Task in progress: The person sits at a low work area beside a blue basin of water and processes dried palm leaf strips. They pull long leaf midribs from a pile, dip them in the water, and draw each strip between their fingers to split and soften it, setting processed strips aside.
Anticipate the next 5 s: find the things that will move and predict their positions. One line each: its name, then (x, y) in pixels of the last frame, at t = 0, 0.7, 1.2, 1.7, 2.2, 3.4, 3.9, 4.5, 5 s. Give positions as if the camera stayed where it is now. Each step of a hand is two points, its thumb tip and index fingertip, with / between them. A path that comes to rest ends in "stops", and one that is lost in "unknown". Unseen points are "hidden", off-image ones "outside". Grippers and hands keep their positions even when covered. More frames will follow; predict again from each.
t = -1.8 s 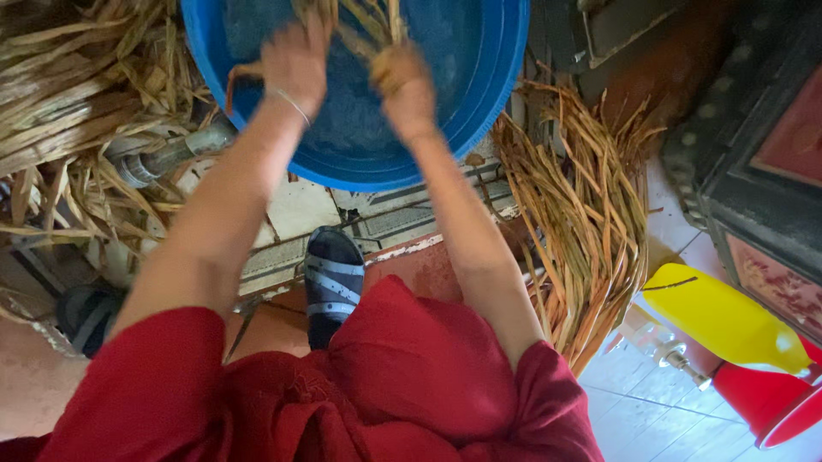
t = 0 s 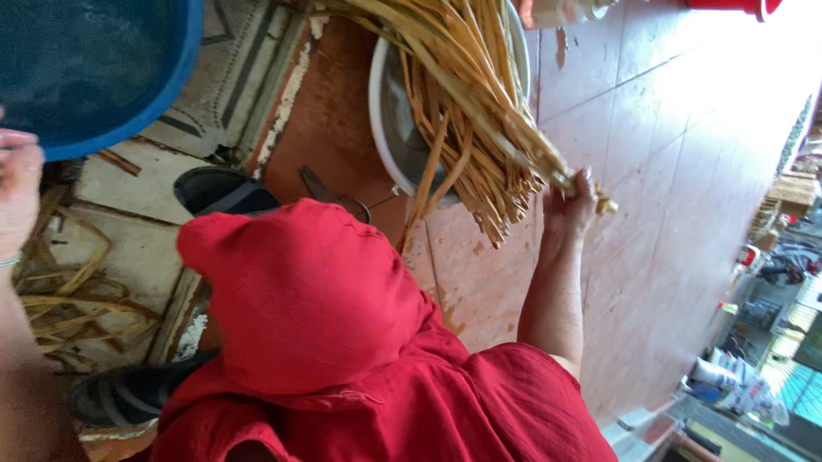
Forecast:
bundle of long tan palm leaf strips: hidden hidden hidden hidden outside (66, 30) (72, 82) (116, 104) (142, 146)
right hand: (590, 169)/(585, 173) outside outside outside outside outside outside outside outside

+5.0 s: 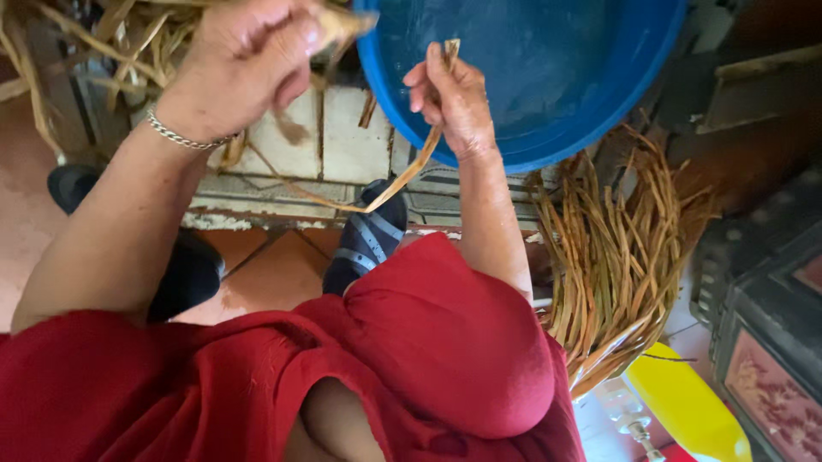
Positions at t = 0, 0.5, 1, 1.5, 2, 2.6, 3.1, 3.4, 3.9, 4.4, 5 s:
bundle of long tan palm leaf strips: (392, 190) (388, 191) (422, 148) (406, 129) (424, 148) (472, 84) (472, 111) (468, 107) (423, 119) (446, 107) (447, 128)
left hand: (305, 37)/(313, 57) outside (219, 2)/(233, 4) (404, 62)/(399, 35) (494, 50)/(475, 68) (475, 88)/(461, 95) (396, 144)/(387, 139) (323, 165)/(317, 156) (289, 97)/(298, 84) (282, 110)/(277, 98) (321, 16)/(307, 3)
right hand: (436, 47)/(414, 78) (456, 62)/(424, 53) (478, 38)/(488, 29) (500, 15)/(500, 10) (497, 6)/outside outside (666, 9)/(655, 9) (733, 1)/outside outside outside (500, 11)/(487, 9)

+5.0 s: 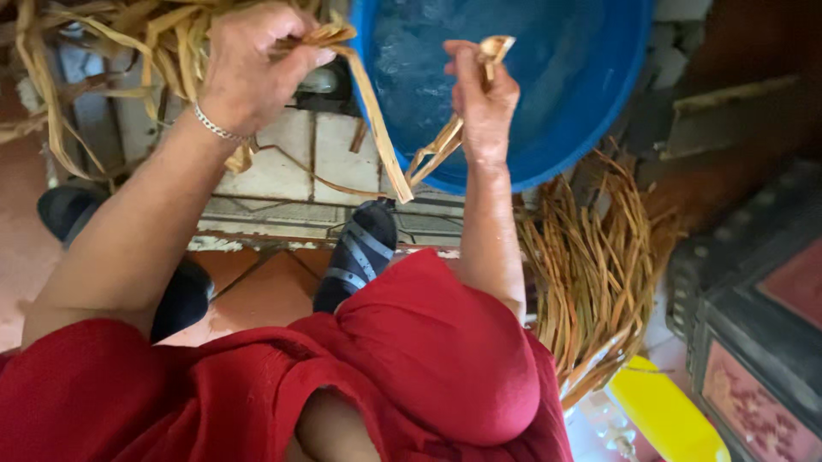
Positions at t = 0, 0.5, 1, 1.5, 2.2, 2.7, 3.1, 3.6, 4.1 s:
bundle of long tan palm leaf strips: (430, 157) (470, 171) (469, 168) (493, 138) (502, 118) (394, 142) (432, 145) (419, 126) (453, 107)
left hand: (313, 58)/(300, 46) (321, 15)/(336, 1) (503, 108)/(488, 112) (445, 170)/(434, 162) (305, 198)/(300, 190) unknown
right hand: (476, 53)/(465, 51) (612, 96)/(601, 93) (537, 89)/(510, 79) (627, 75)/(613, 67) (685, 44)/(674, 24) (414, 65)/(398, 39) (470, 29)/(473, 28) (444, 41)/(426, 35) (502, 36)/(481, 44)

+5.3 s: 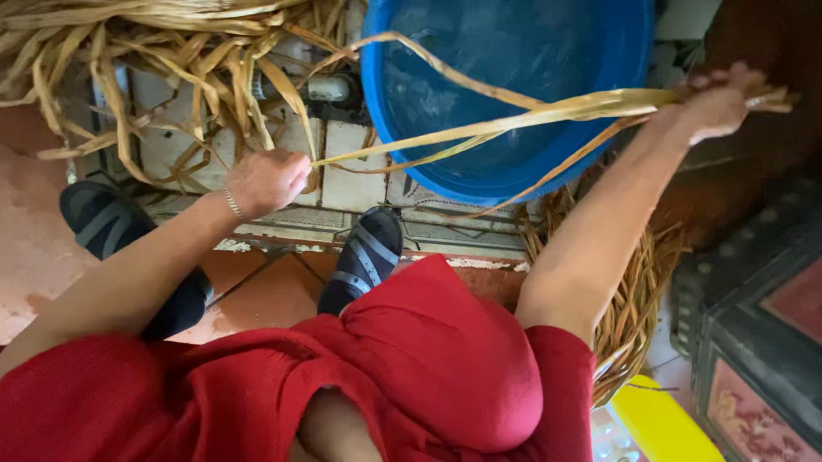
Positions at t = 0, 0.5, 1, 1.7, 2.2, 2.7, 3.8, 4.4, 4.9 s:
bundle of long tan palm leaf strips: (514, 122) (439, 142) (447, 149) (419, 132) (435, 134) (455, 110) (521, 110) (549, 141) (428, 132)
right hand: (780, 68)/(750, 53) (407, 84)/(401, 65) (476, 35)/(476, 37) (448, 51)/(434, 44) (487, 45)/(469, 54) (503, 32)/(477, 39) (809, 75)/(772, 67) outside (551, 24)/(548, 22)

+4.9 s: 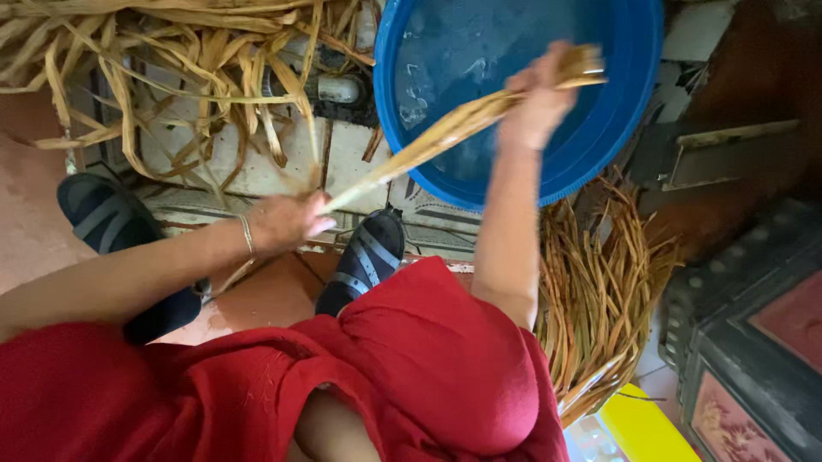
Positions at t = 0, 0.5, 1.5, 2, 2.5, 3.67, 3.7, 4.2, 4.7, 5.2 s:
bundle of long tan palm leaf strips: (437, 139) (400, 150) (425, 156) (470, 129) (443, 144) (431, 147) (435, 149) (407, 150) (405, 158) (424, 143)
left hand: (332, 225)/(328, 196) (328, 27)/(314, 22) (476, 81)/(468, 80) (471, 136)/(458, 138) (402, 173)/(395, 169) (304, 196)/(300, 193) (298, 195)/(293, 192) (283, 66)/(287, 67) outside (418, 109)/(415, 114)
right hand: (564, 40)/(561, 38) (493, 61)/(505, 50) (486, 64)/(475, 54) (550, 58)/(530, 58) (584, 68)/(560, 72) (570, 75)/(544, 86) (576, 80)/(548, 91) (466, 72)/(474, 64) (469, 78)/(479, 73) (477, 60)/(469, 48)

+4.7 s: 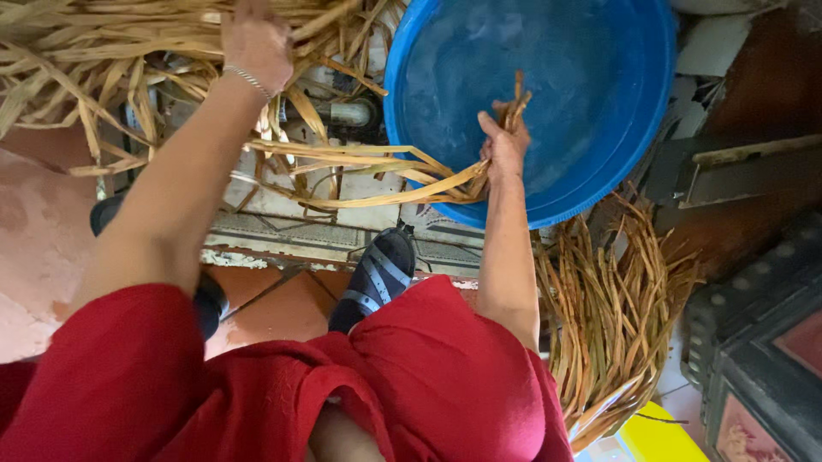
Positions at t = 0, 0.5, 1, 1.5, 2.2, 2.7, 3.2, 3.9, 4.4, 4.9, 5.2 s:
bundle of long tan palm leaf strips: (417, 177) (436, 164) (427, 175) (440, 165) (425, 160) (420, 165) (414, 166) (421, 163) (416, 177) (448, 158) (438, 164)
left hand: (301, 20)/(300, 12) (429, 133)/(426, 137) (473, 120)/(459, 127) (402, 193)/(393, 178) (257, 115)/(248, 117) unknown
right hand: (480, 97)/(490, 92) (487, 84)/(479, 71) (486, 80)/(475, 81) (542, 89)/(531, 90) (531, 72)/(542, 64) (520, 76)/(531, 78) (511, 83)/(502, 85) (464, 85)/(465, 69) (484, 80)/(468, 70) (568, 94)/(554, 90) (570, 112)/(563, 110)

